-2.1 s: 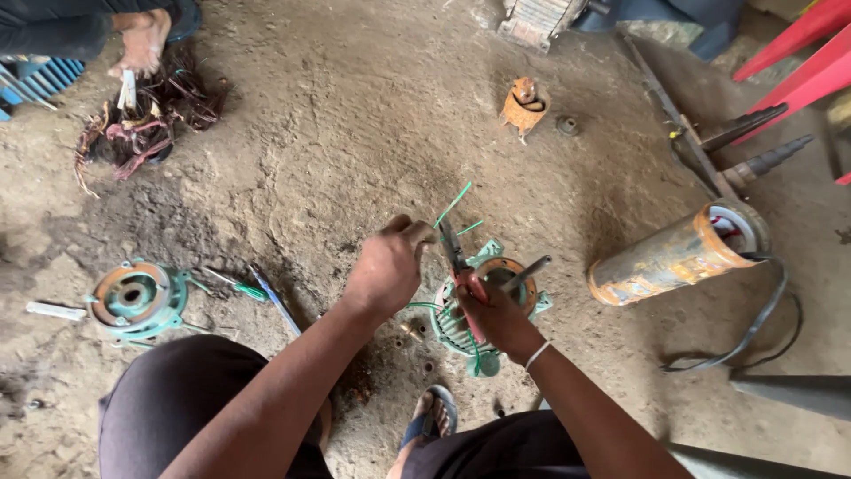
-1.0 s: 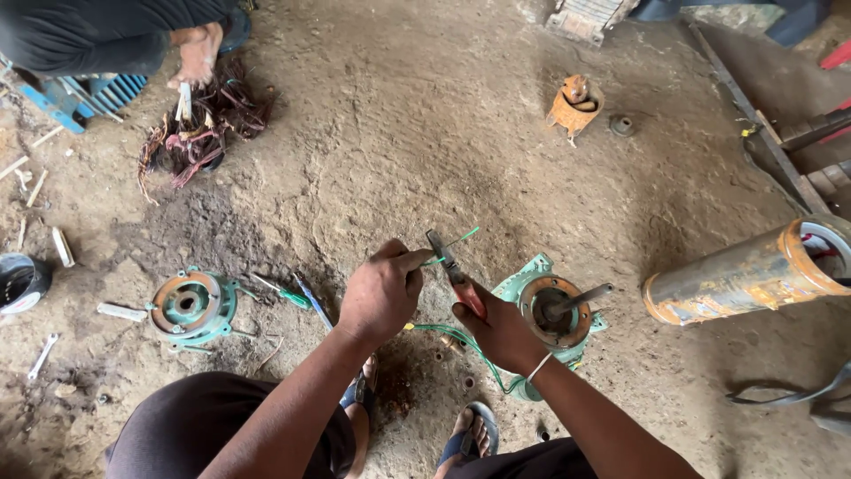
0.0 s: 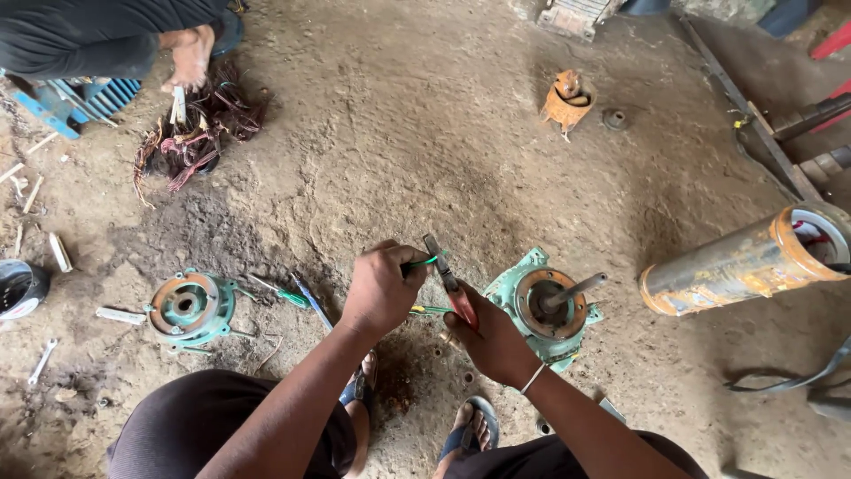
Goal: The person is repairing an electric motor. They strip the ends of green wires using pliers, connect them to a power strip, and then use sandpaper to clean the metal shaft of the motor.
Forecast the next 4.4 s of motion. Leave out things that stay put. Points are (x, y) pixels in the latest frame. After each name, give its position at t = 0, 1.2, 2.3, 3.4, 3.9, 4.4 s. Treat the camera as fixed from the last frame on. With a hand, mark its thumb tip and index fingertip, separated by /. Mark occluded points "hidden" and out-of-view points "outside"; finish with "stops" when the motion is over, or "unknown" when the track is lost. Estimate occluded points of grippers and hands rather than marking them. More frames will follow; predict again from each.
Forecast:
red-handled pliers: (452, 286) (466, 296) (476, 287) (487, 287) (490, 290) (484, 295)
green motor wires: (420, 309) (446, 292) (466, 262) (461, 284) (462, 287) (457, 308)
left hand: (420, 267)/(423, 262) (452, 274)/(446, 279) (481, 277)/(479, 277) (453, 261)/(429, 239) (461, 268)/(447, 257) (452, 277)/(448, 280)
right hand: (447, 315)/(455, 277) (457, 317)/(456, 322) (475, 296)/(462, 311) (480, 318)/(489, 287) (483, 320)/(483, 303) (478, 320)/(494, 293)

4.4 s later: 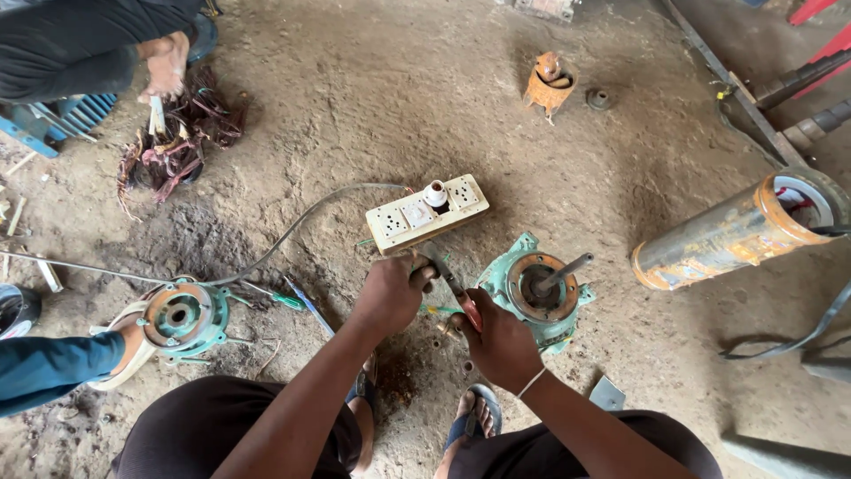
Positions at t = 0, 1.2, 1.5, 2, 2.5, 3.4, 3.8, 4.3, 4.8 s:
red-handled pliers: (460, 294) (419, 390) (400, 356) (351, 302) stops
green motor wires: (435, 307) (432, 281) (435, 284) (426, 295) (455, 307) (455, 300) (453, 301) (455, 303) (458, 294)
left hand: (428, 277)/(425, 280) (407, 238)/(413, 234) (420, 250)/(420, 237) (425, 257)/(423, 250) (451, 292)/(450, 291) (448, 286)/(443, 280) (445, 282)/(442, 272) (451, 288)/(444, 273) (452, 281)/(454, 271)
right hand: (456, 319)/(471, 290) (428, 411)/(431, 404) (411, 373)/(411, 343) (415, 370)/(425, 357) (467, 301)/(467, 293) (478, 299)/(487, 270) (482, 293)/(493, 269) (479, 296)/(493, 281) (484, 281)/(487, 283)

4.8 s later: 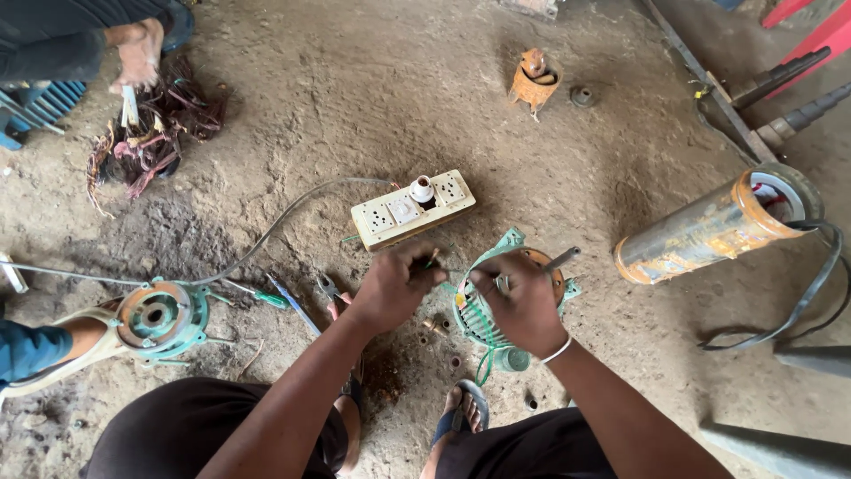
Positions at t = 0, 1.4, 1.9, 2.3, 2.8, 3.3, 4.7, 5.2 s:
green motor wires: (447, 287) (457, 312) (454, 306) (441, 296) (466, 301) (457, 303) (480, 304) (467, 303)
left hand: (441, 274)/(443, 264) (450, 294)/(457, 288) (454, 289)/(457, 290) (442, 274)/(443, 275) (447, 287)/(444, 301) (437, 285)/(443, 288) (470, 299)/(466, 304) (451, 289)/(451, 278)
right hand: (474, 274)/(476, 276) (478, 309)/(493, 271) (492, 296)/(491, 291) (474, 279)/(474, 273) (479, 273)/(482, 270) (477, 299)/(466, 290) (491, 278)/(498, 279) (483, 312)/(473, 296)

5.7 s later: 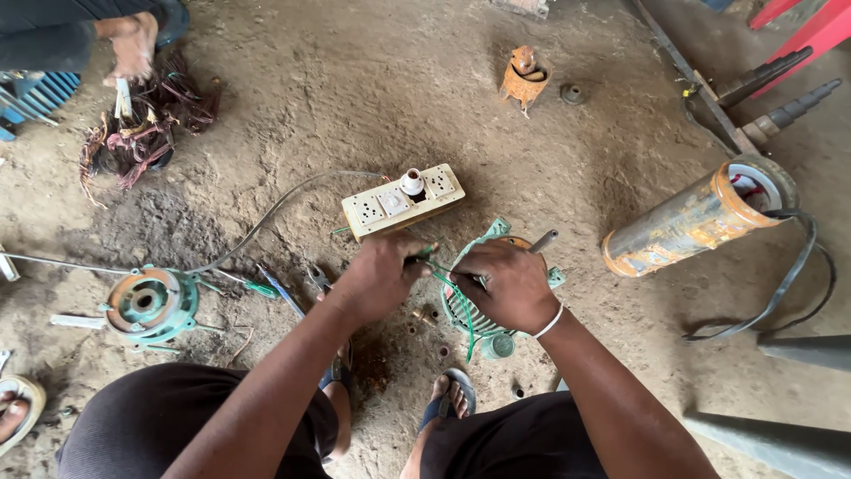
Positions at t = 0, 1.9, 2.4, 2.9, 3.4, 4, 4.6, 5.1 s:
green motor wires: (444, 278) (412, 307) (366, 313) (431, 274) (470, 316) (482, 331) (464, 320) (509, 295)
grey sandpaper sheet: (567, 385) (567, 385) (576, 376) (614, 262) (604, 261) (554, 279) (535, 274) (526, 303)
left hand: (430, 261)/(433, 249) (360, 248)/(361, 246) (288, 288)/(290, 277) (407, 223)/(403, 212) (494, 244)/(496, 235) (533, 283)/(529, 265) (517, 267)/(505, 227) (524, 292)/(516, 284)
right hand: (455, 280)/(460, 275) (624, 369)/(639, 359) (552, 383)/(580, 381) (622, 292)/(629, 262) (615, 286)/(616, 249) (585, 291)/(584, 279) (563, 271)/(567, 267) (534, 285)/(537, 280)

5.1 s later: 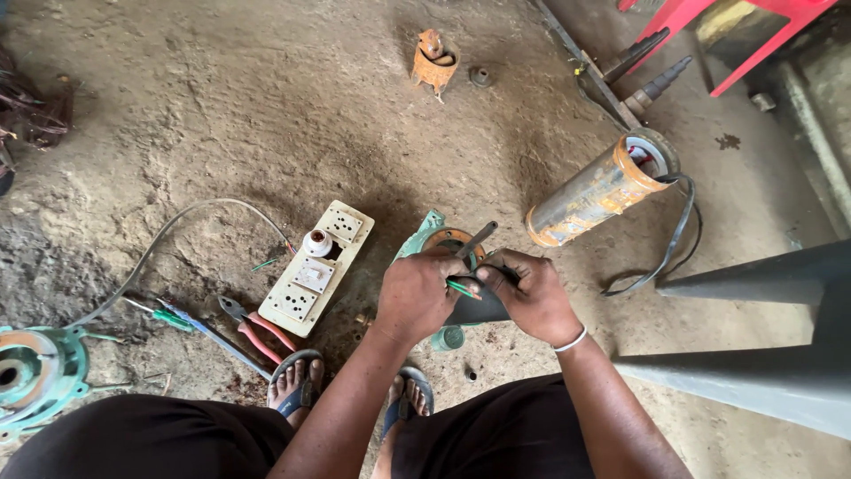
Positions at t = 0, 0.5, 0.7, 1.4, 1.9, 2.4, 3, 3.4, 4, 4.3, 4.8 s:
green motor wires: (459, 289) (469, 304) (440, 270) (442, 297) (428, 318) (365, 341) (372, 329) (363, 352) (328, 381) stops
grey sandpaper sheet: (481, 298) (497, 290) (488, 274) (499, 269) (513, 260) (540, 253) (558, 236) (537, 226) (558, 243) stops
small grey sandpaper piece: hidden hidden hidden hidden (468, 280) (349, 249) (393, 210) (418, 196) stops
left hand: (473, 283)/(464, 276) (483, 283)/(472, 273) (477, 274)/(456, 238) (478, 274)/(480, 262) (467, 283)/(472, 269) (361, 254)/(342, 242) (384, 213)/(343, 191) (341, 228)/(329, 208) (270, 314)/(268, 308) (278, 313)/(269, 305) (270, 303)/(274, 319)
right hand: (482, 276)/(484, 270) (490, 266)/(490, 264) (505, 259)/(504, 256) (503, 255)/(493, 252) (505, 262)/(500, 254) (545, 246)/(540, 237) (557, 246)/(555, 232) (534, 229)/(538, 209) (559, 245)/(570, 221) stops

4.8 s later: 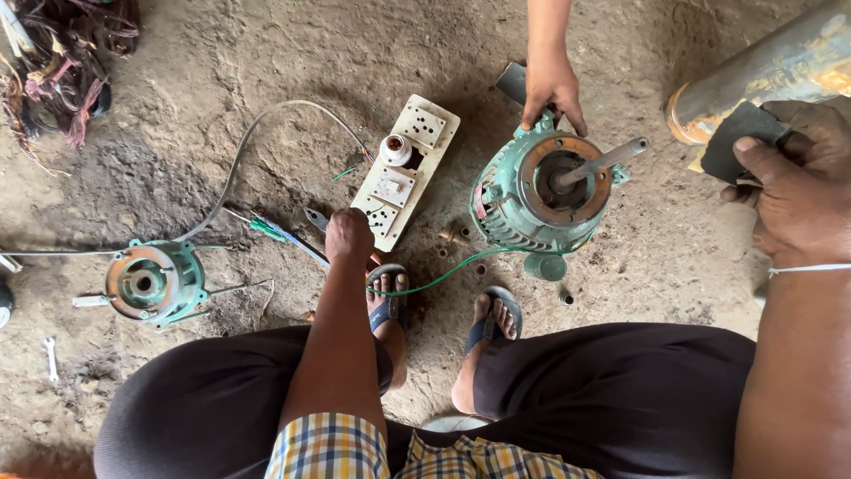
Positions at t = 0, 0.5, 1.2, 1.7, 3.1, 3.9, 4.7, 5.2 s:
green motor wires: (412, 289) (417, 284) (420, 287) (418, 290) (424, 290) (451, 282) stops
grey sandpaper sheet: (739, 142) (740, 141) (747, 145) (748, 145) (736, 149) (660, 168) (583, 180) (581, 170)
left hand: (356, 214)/(361, 230) (372, 216)/(374, 220) (376, 218)/(378, 225) (367, 213)/(377, 211) (377, 215)/(377, 224) (416, 211)/(395, 180) (414, 209)/(399, 175) (413, 207)/(399, 174)
right hand: (743, 142)/(765, 110) (743, 140)/(765, 113) (751, 141)/(779, 112) (748, 140)/(774, 111) (743, 146)/(765, 119) (657, 163)/(655, 146) (580, 204)/(569, 170) (563, 195)/(581, 173)

